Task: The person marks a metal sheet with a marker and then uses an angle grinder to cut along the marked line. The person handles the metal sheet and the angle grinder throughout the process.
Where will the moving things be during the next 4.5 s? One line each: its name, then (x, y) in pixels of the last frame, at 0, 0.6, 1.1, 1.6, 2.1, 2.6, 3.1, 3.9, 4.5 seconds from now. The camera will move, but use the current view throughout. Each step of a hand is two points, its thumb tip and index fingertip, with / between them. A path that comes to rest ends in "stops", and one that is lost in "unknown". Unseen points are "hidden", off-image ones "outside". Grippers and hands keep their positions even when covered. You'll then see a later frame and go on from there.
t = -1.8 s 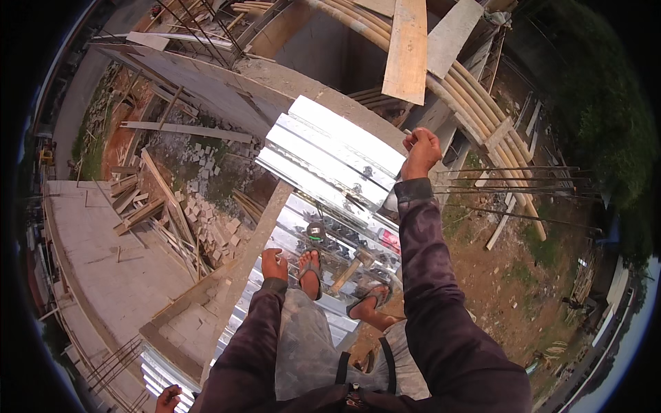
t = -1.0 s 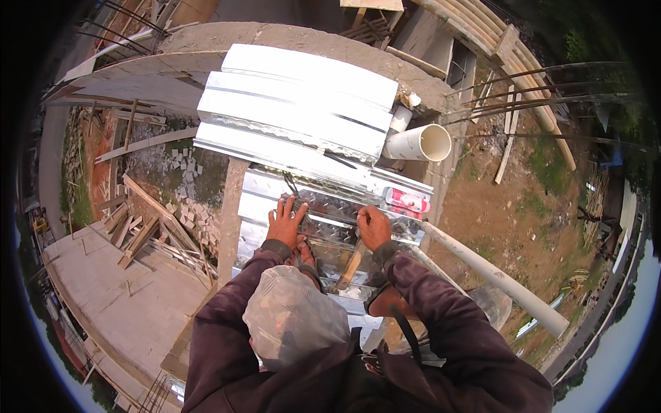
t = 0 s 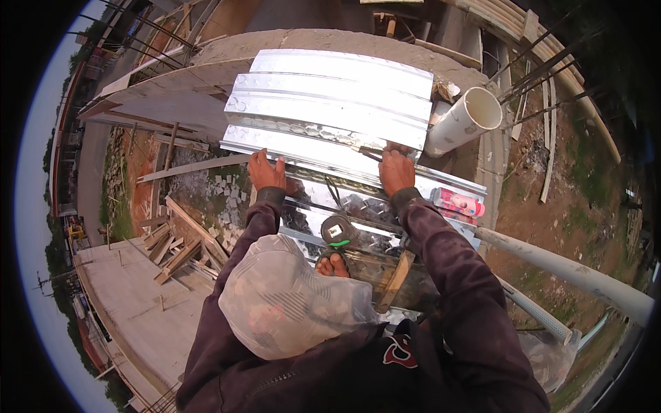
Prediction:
black marker: (370, 155) (445, 120) (398, 124) (366, 104) (362, 117) (404, 107) (361, 130) (352, 134) (352, 131)
left hand: (282, 159)/(266, 148) (325, 174)/(318, 157) stops
right hand: (380, 164)/(384, 159) (428, 118)/(427, 110) (385, 128)/(388, 127) (359, 111)/(360, 110) (358, 120)/(357, 119) (398, 105)/(399, 100) (361, 133)/(361, 128) (352, 136)/(352, 131) (354, 132)/(354, 126)

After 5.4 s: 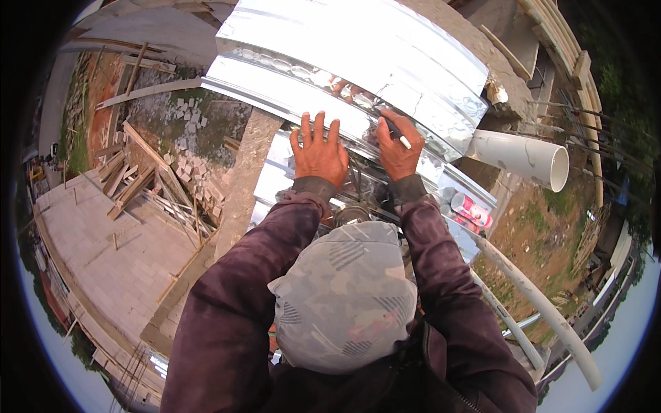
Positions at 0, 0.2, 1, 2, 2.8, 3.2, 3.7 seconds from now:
black marker: (395, 130) (391, 128) (440, 121) (444, 126) (395, 147) (384, 138) (413, 156)
right hand: (381, 124)/(383, 116) (380, 123)/(382, 113) (427, 112)/(427, 106) (430, 118)/(429, 113) (386, 139)/(387, 125) (377, 131)/(379, 117) (405, 148)/(406, 137)

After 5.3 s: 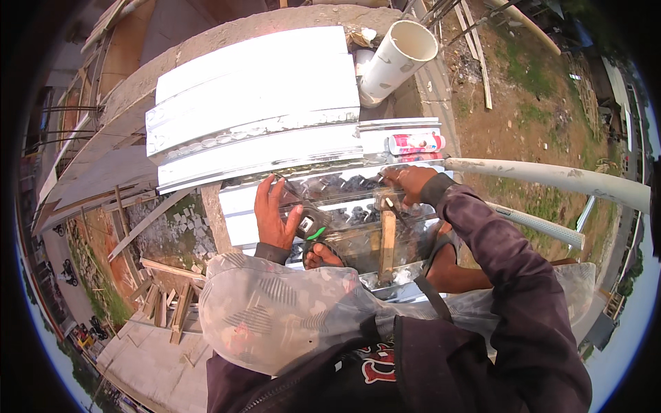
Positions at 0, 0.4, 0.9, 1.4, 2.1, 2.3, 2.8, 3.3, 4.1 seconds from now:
left hand: (295, 201)/(275, 176) (333, 226)/(334, 201) (266, 225)/(242, 213) (260, 261)/(241, 258) (303, 277)/(280, 292) (319, 277)/(284, 290) (314, 292)/(290, 285) (196, 174)/(192, 164) (573, 178)/(572, 148)
right hand: (410, 205)/(387, 173) (401, 190)/(394, 175) (344, 34)/(363, 37) outside (342, 13)/outside (349, 38)/(347, 24) (348, 55)/(347, 45) outside (401, 320)/(415, 324)

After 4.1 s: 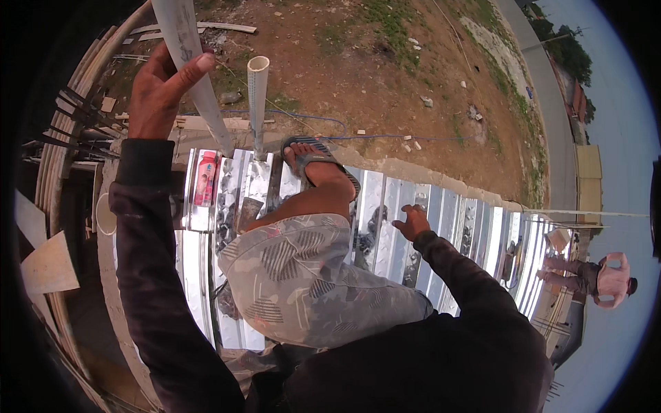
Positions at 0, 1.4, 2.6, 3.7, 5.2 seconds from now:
left hand: (209, 59)/(194, 42) (222, 61)/(218, 76) (188, 73)/(176, 52) (221, 112)/(207, 99) (426, 251)/(435, 220)
right hand: (391, 222)/(404, 206) (409, 270)/(413, 251) (394, 274)/(406, 261) (477, 254)/(479, 255) (582, 184)/(592, 183)

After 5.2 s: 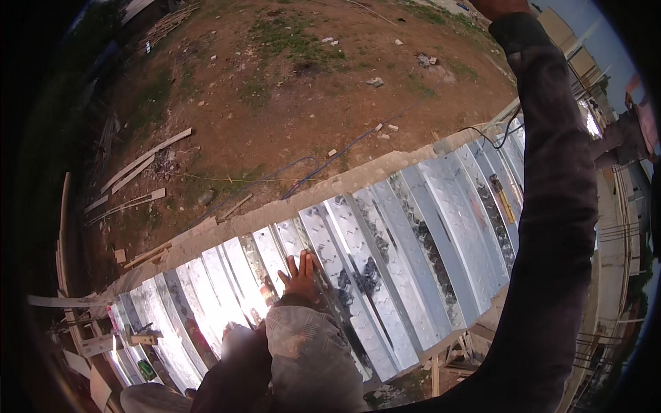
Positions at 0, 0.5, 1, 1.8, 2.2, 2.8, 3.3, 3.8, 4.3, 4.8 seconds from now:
angle grinder: hidden (205, 93) (68, 274) (90, 318) (99, 305) (136, 304) (138, 297) (132, 313) (113, 306) (79, 331)
pink plastic bottle: (113, 317) (113, 317) (113, 317) (113, 317) (115, 298) (128, 302) (135, 315) stops
black and green tape measure: (147, 370) (147, 370) (147, 370) (147, 370) (147, 370) (147, 370) (147, 370) (147, 370) (185, 366) hidden
left hand: (313, 299)/(301, 257) (329, 263)/(324, 246) (108, 338)/(109, 293) (116, 316)/(111, 315) (124, 305)/(122, 306) (138, 314)/(131, 306) (133, 327)/(128, 323) (160, 385)/(145, 381) (193, 371)/(176, 356) (140, 363)/(133, 360)
right hand: outside (203, 156)/(206, 92) (73, 306)/(72, 277) (87, 338)/(92, 321) (99, 335)/(95, 307) (125, 315)/(133, 297) (123, 305)/(134, 292) (126, 313)/(132, 307) (106, 307)/(116, 307) (77, 345)/(74, 325)

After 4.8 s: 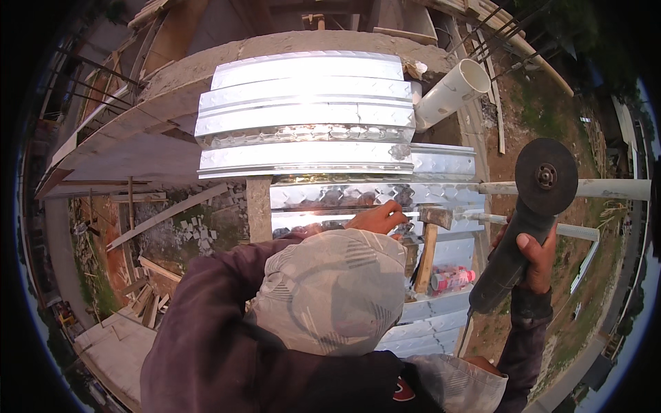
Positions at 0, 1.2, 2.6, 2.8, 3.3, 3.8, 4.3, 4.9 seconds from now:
angle grinder: (522, 229) (484, 141) outside (444, 44) (414, 113) (410, 144) stops
left hand: (394, 239)/(401, 221) (279, 165)/(276, 153) (475, 104)/(409, 24) (458, 132)/(422, 80) (446, 179)/(426, 155) (440, 189)/(425, 172) (437, 179)/(425, 162) (438, 179)/(429, 161)
right hand: (524, 236)/(530, 204) (480, 131)/(484, 115) outside (438, 18)/(428, 30) (400, 113)/(417, 86) (395, 145)/(410, 113) (389, 144)/(396, 109) (390, 144)/(398, 110)

